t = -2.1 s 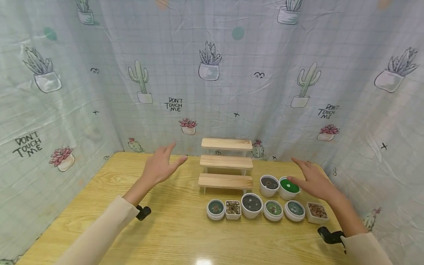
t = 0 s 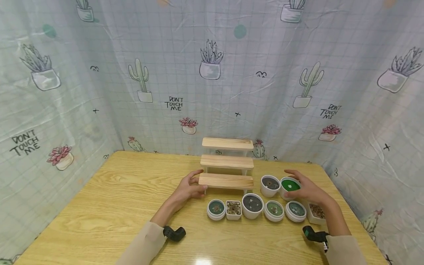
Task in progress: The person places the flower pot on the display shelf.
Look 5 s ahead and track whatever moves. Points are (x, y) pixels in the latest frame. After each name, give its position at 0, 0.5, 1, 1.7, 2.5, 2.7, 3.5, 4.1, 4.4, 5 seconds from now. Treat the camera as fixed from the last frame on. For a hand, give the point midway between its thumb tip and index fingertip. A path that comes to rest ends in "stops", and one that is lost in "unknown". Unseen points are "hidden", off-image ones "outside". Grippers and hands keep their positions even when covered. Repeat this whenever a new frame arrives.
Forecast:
round white pot with bright green filling: (290, 188) (290, 188) (292, 185) (291, 178) (285, 172) (278, 170) (258, 154) (247, 146) (241, 140) (230, 134)
right hand: (283, 183) (284, 185) (286, 181) (287, 174) (280, 169) (274, 167) (252, 151) (242, 142) (237, 136) (228, 130)

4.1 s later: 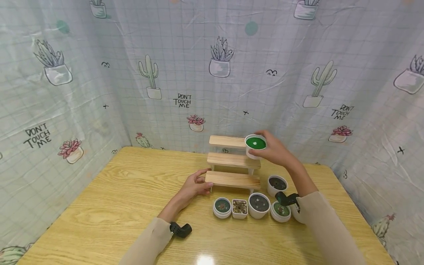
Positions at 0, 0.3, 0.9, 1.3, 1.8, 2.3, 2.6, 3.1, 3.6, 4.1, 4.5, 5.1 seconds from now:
round white pot with bright green filling: (256, 146) (249, 140) (238, 133) (231, 133) (226, 133) stops
right hand: (251, 142) (245, 135) (236, 129) (230, 130) (225, 130) (223, 130) (224, 130) (228, 132) (248, 138) (269, 157) (277, 167) (276, 176)

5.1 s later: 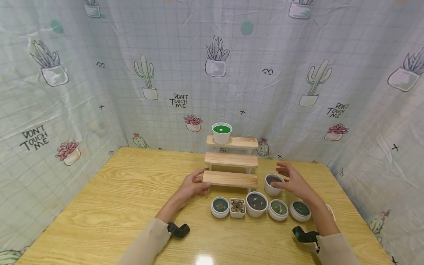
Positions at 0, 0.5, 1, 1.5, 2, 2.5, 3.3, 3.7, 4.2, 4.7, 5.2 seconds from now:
round white pot with dark gray filling: (274, 185) (274, 185) (273, 184) (273, 184) (274, 183) (275, 178) (274, 173) (273, 166) (265, 151) (258, 140) (249, 135)
right hand: (273, 173) (272, 177) (270, 181) (270, 184) (271, 182) (271, 175) (271, 170) (270, 164) (262, 149) (254, 138) (246, 133)

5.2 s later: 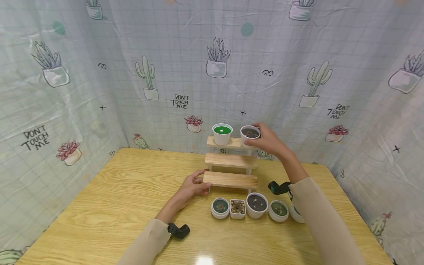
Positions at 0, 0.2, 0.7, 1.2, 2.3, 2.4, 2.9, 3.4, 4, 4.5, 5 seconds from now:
right hand: (247, 134) (244, 133) (243, 133) (244, 132) (279, 158) (284, 162) (305, 178) (313, 191) (322, 204) (322, 211) (323, 211)

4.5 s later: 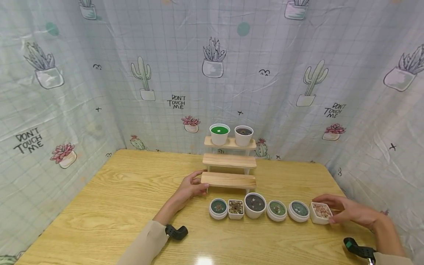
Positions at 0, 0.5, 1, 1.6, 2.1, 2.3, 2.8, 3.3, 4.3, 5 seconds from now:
square white pot with pinkish pebbles: (321, 213) (321, 212) (316, 200) (312, 186) (304, 179) (302, 178) (290, 170) (278, 163) (249, 157) (235, 156)
right hand: (321, 210) (322, 210) (316, 198) (311, 185) (302, 179) (300, 176) (289, 168) (276, 161) (247, 157) (234, 155)

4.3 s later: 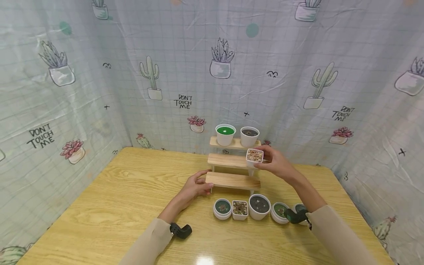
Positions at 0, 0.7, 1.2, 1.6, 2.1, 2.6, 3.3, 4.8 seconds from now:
square white pot with pinkish pebbles: (254, 158) (241, 157) (233, 157) (227, 157) (221, 156) stops
right hand: (253, 158) (240, 156) (233, 157) (226, 156) (222, 155) (220, 154) (220, 153) (244, 160)

